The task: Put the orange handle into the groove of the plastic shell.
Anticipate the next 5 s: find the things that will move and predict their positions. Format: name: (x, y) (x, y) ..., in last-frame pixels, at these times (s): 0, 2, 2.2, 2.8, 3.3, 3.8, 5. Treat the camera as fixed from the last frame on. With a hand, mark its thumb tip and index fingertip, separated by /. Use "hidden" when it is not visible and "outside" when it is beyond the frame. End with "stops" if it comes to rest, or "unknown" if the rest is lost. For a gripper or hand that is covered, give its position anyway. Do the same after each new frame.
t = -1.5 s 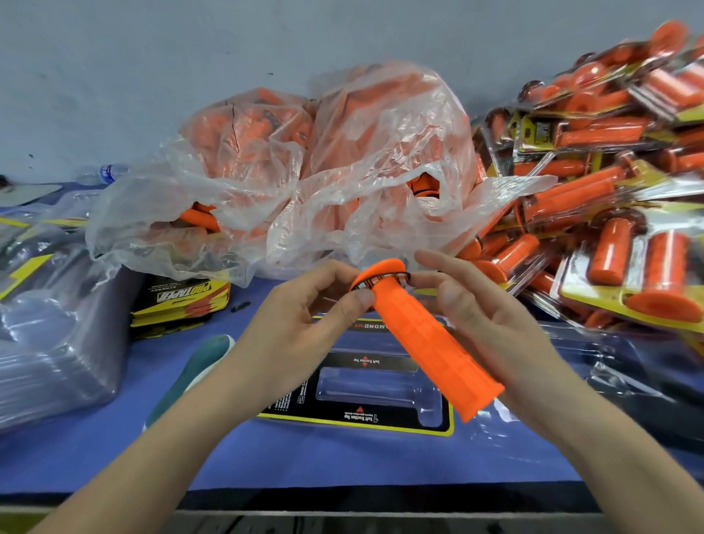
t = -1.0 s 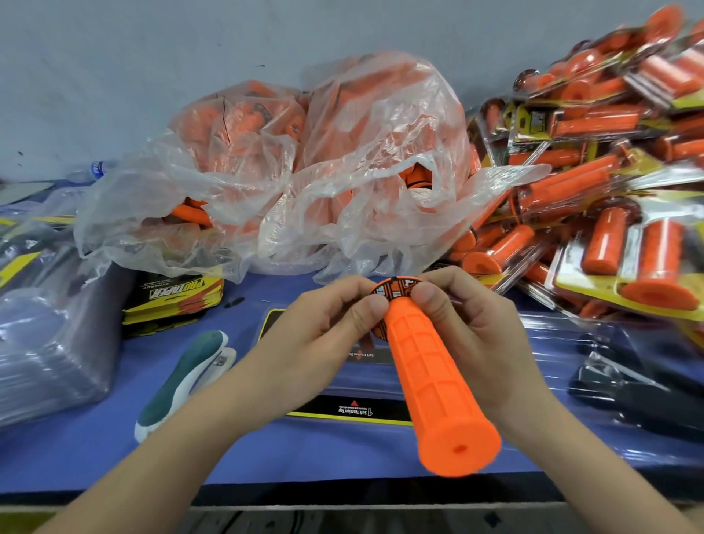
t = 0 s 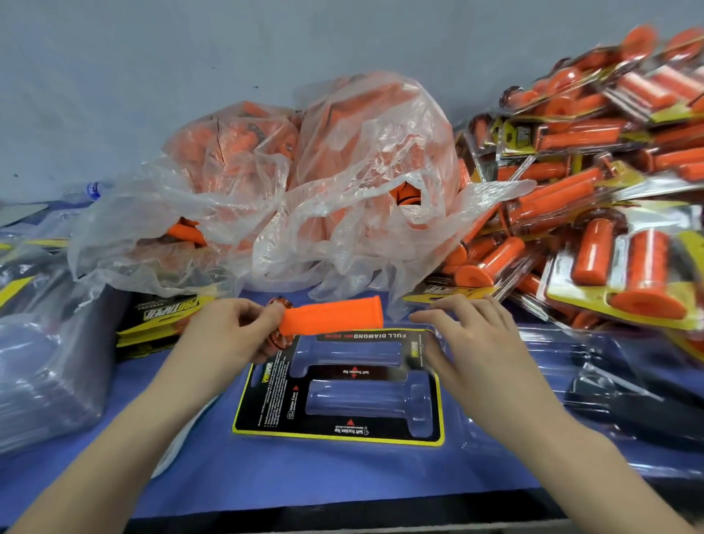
orange rubber handle grip: (327, 317) (356, 352) stops
orange rubber handle grip: hidden hidden hidden (215, 238) (320, 308) (362, 309) (326, 333)
right hand: (432, 341)/(421, 319) (425, 291)/(413, 292) (427, 292)/(413, 291) (426, 291)/(413, 288) (395, 300)/(384, 256) (387, 336)/(388, 292) (435, 302)/(422, 296)

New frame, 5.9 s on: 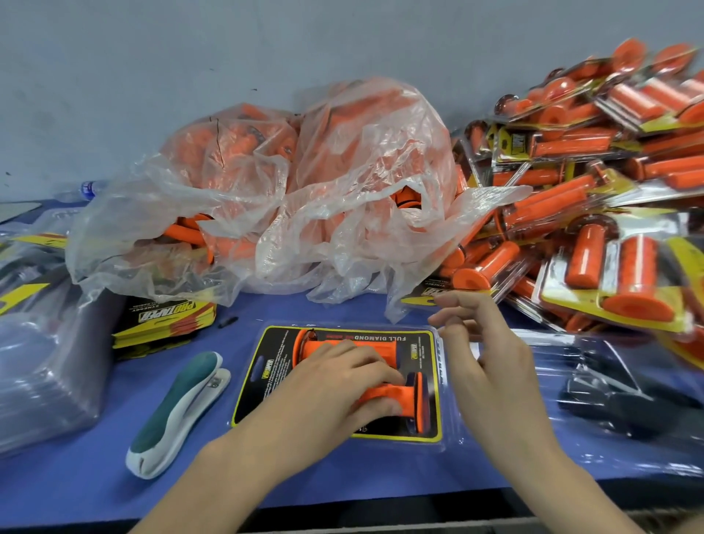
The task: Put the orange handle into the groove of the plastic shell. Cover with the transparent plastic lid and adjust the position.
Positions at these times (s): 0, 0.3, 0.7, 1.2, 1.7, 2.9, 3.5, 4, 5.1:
orange rubber handle grip: (350, 349) (350, 349) (350, 349) (350, 349) (350, 349) (390, 348) (383, 366) (362, 377) (338, 401)
orange rubber handle grip: (380, 400) (369, 419) (369, 419) (369, 419) (369, 419) (426, 389) (432, 400) (419, 390) (344, 371)
clear plastic clamshell package with black and yellow card: (341, 382) (341, 382) (342, 377) (359, 393) (363, 379) (387, 364) (391, 385) (376, 392) (368, 384)
left hand: (404, 403)/(405, 382) (295, 323)/(298, 322) (245, 348)/(245, 335) (231, 388)/(248, 374) (328, 431)/(334, 414) (319, 413)/(312, 422) (295, 427)/(290, 429) (276, 442)/(286, 428) (350, 456)/(345, 462)
right hand: (449, 324)/(433, 309) (463, 416)/(445, 417) (500, 448)/(496, 432) (462, 433)/(445, 433) (469, 439)/(454, 428) (480, 409)/(473, 407) (364, 463)/(367, 461) (350, 508)/(333, 490) (377, 482)/(394, 487)

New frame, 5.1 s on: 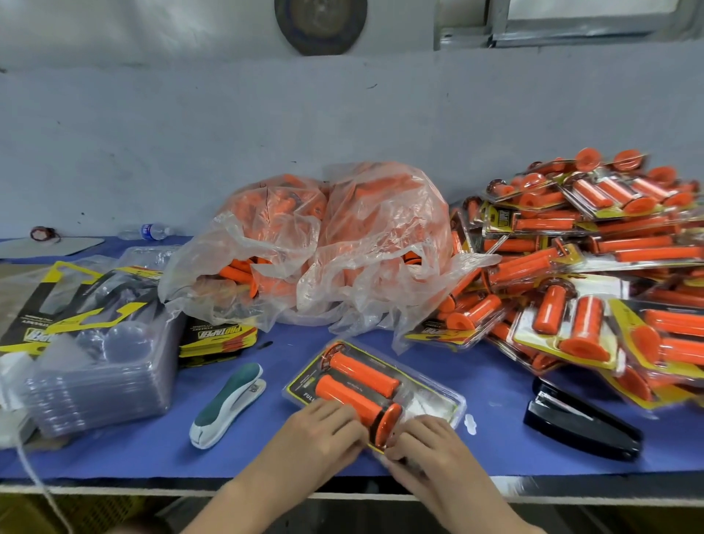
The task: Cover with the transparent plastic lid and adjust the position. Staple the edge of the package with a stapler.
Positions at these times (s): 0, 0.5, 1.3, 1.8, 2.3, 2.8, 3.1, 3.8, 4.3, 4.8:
orange rubber handle grip: (354, 403) (383, 409) (413, 396) (413, 394) (397, 391) (376, 376) (358, 360) (341, 363) stops
orange rubber handle grip: (363, 372) (364, 384) (363, 395) (361, 405) (353, 408) (353, 408) (361, 388) (363, 391) (358, 385) (355, 382)
clear plastic clamshell package with black and yellow card: (376, 399) (396, 397) (397, 400) (391, 404) (378, 401) (359, 387) (350, 376) (337, 381) (336, 376) (335, 372)
teal and white stapler: (227, 404) (227, 404) (227, 404) (227, 404) (227, 404) (227, 404) (227, 404) (227, 404) (227, 387) (321, 451)
left hand: (362, 441)/(359, 445) (360, 437)/(357, 441) (327, 423)/(328, 421) (319, 427)/(315, 428) (320, 437)/(317, 440) (344, 440)/(342, 443) (383, 421)/(384, 423) (360, 419)/(358, 418) (237, 390)/(219, 390) (345, 393)/(345, 439)
right hand: (381, 458)/(393, 462) (398, 438)/(397, 429) (364, 445)/(364, 445) (347, 455)/(351, 450) (362, 470)/(368, 462) (400, 434)/(402, 436) (404, 403)/(409, 396) (379, 406)/(381, 393) (377, 403)/(380, 399) (374, 400)/(372, 400)

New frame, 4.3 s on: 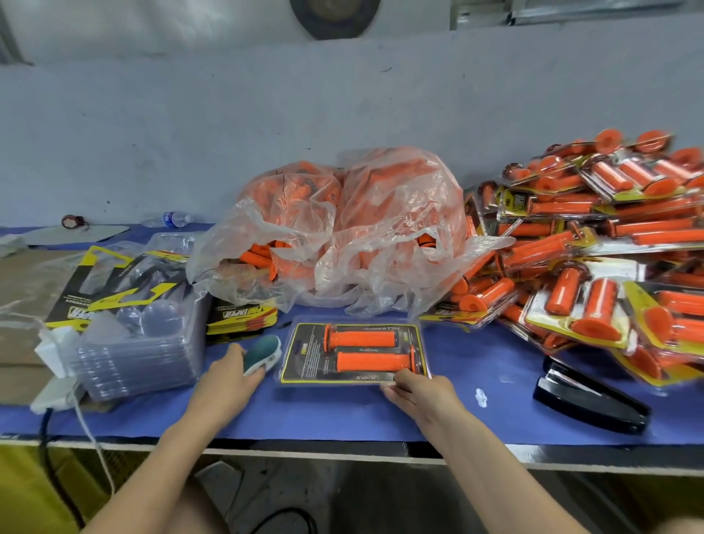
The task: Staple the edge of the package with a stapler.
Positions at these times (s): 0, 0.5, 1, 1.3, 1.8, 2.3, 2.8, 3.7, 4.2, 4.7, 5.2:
orange rubber handle grip: (361, 339) (362, 338) (360, 338) (360, 336) (357, 333) (359, 336) (360, 376) (361, 378) (380, 370) stops
orange rubber handle grip: (374, 361) (372, 358) (370, 361) (368, 358) (366, 354) (372, 357) (401, 375) (360, 351) (373, 345) stops
clear plastic clamshell package with black and yellow card: (353, 353) (352, 350) (353, 352) (353, 350) (350, 347) (352, 349) (372, 402) (410, 378) (399, 363) stops
teal and white stapler: (253, 361) (341, 417) (364, 405) (361, 406) (357, 408) (323, 418) (236, 377) (313, 380) (311, 380) (313, 382) (317, 385)
left hand: (262, 365)/(245, 365) (363, 366)/(362, 409) (385, 360)/(386, 405) (381, 362)/(385, 400) (377, 359)/(381, 395) (351, 371)/(354, 409) (248, 333)/(261, 366) (320, 344)/(334, 367) (313, 344)/(335, 359) (315, 347)/(336, 364) (322, 354)/(338, 364)
right hand: (392, 379)/(395, 376) (389, 376)/(387, 376) (386, 376)/(392, 382) (383, 372)/(393, 378) (365, 354)/(363, 384) (378, 369)/(364, 372) (424, 378)/(420, 382) (342, 384)/(343, 372) (387, 389)/(398, 393) (386, 401)/(391, 400) (387, 408)/(395, 406)

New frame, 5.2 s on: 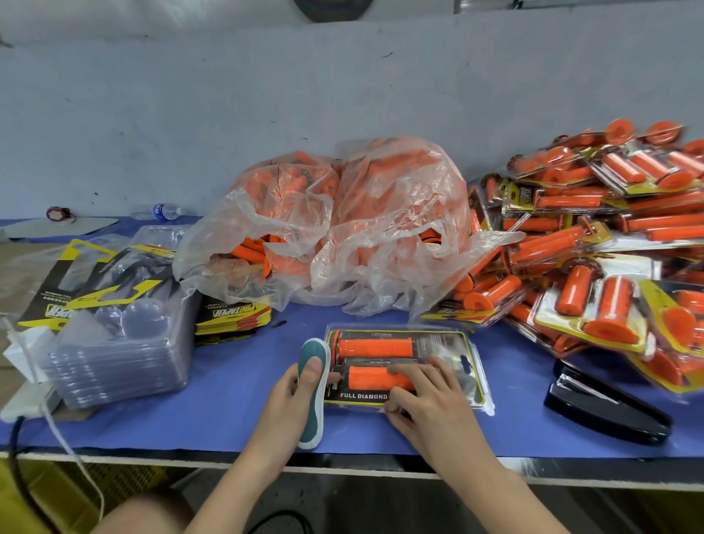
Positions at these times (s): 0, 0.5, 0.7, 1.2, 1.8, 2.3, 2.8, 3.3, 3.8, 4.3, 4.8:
orange rubber handle grip: (381, 379) (379, 377) (378, 375) (373, 371) (368, 368) (365, 372) (366, 371) (367, 368) (366, 368) (369, 365) (361, 366)
orange rubber handle grip: (373, 348) (372, 347) (364, 345) (365, 342) stops
clear plastic clamshell package with black and yellow card: (401, 368) (400, 367) (387, 366) (383, 362) (381, 359) (378, 364) (382, 363) (377, 360) (379, 359) (380, 357) (374, 359)
teal and white stapler: (311, 393) (310, 389) (299, 383) (298, 376) (297, 375) (290, 379) (313, 400) (457, 465) (467, 453) (451, 453) (345, 444)
left hand: (317, 358)/(335, 367) (308, 350)/(327, 372) (293, 348)/(313, 357) (286, 335)/(298, 340) (291, 332)/(310, 354) (290, 340)/(303, 359) (322, 346)/(315, 387) (444, 380)/(444, 431) (445, 374)/(448, 423) (440, 375)/(440, 416) (364, 388)/(341, 433)
right hand: (387, 414)/(396, 412) (389, 403)/(395, 403) (428, 402)/(436, 403) (438, 408)/(439, 400) (438, 332)/(443, 333) (423, 359)/(423, 359) (442, 352)/(453, 361) (440, 357)/(452, 362) (436, 391)/(427, 391) (420, 365)/(414, 386) (420, 382)/(415, 385)

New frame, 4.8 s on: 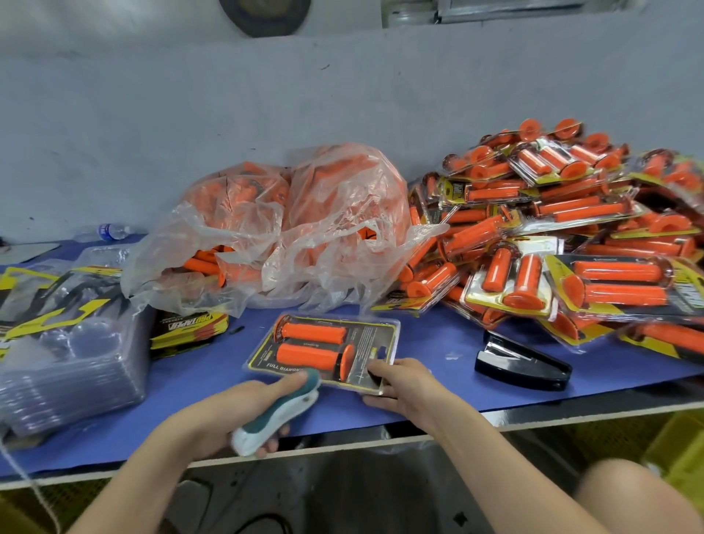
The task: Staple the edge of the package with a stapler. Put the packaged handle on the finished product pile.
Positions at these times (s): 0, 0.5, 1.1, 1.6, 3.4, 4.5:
orange rubber handle grip: (312, 358) (310, 349) (313, 342) (328, 391) hidden hidden
orange rubber handle grip: (312, 333) (313, 329) (362, 362) (379, 408) hidden hidden
clear plastic clamshell package with black and yellow card: (324, 350) (326, 344) (335, 338) (350, 383) hidden hidden
teal and white stapler: (277, 412) (190, 387) stops
left hand: (311, 374)/(297, 419) (280, 380)/(266, 353) (279, 306)/(307, 324) (289, 309)/(319, 326) (593, 108)/(597, 110) (92, 336)/(88, 322)
right hand: (367, 365)/(363, 369) (355, 365)/(354, 361) (389, 286)/(363, 299) (394, 316)/(362, 340) (591, 224)/(563, 226) (256, 358)/(255, 364)

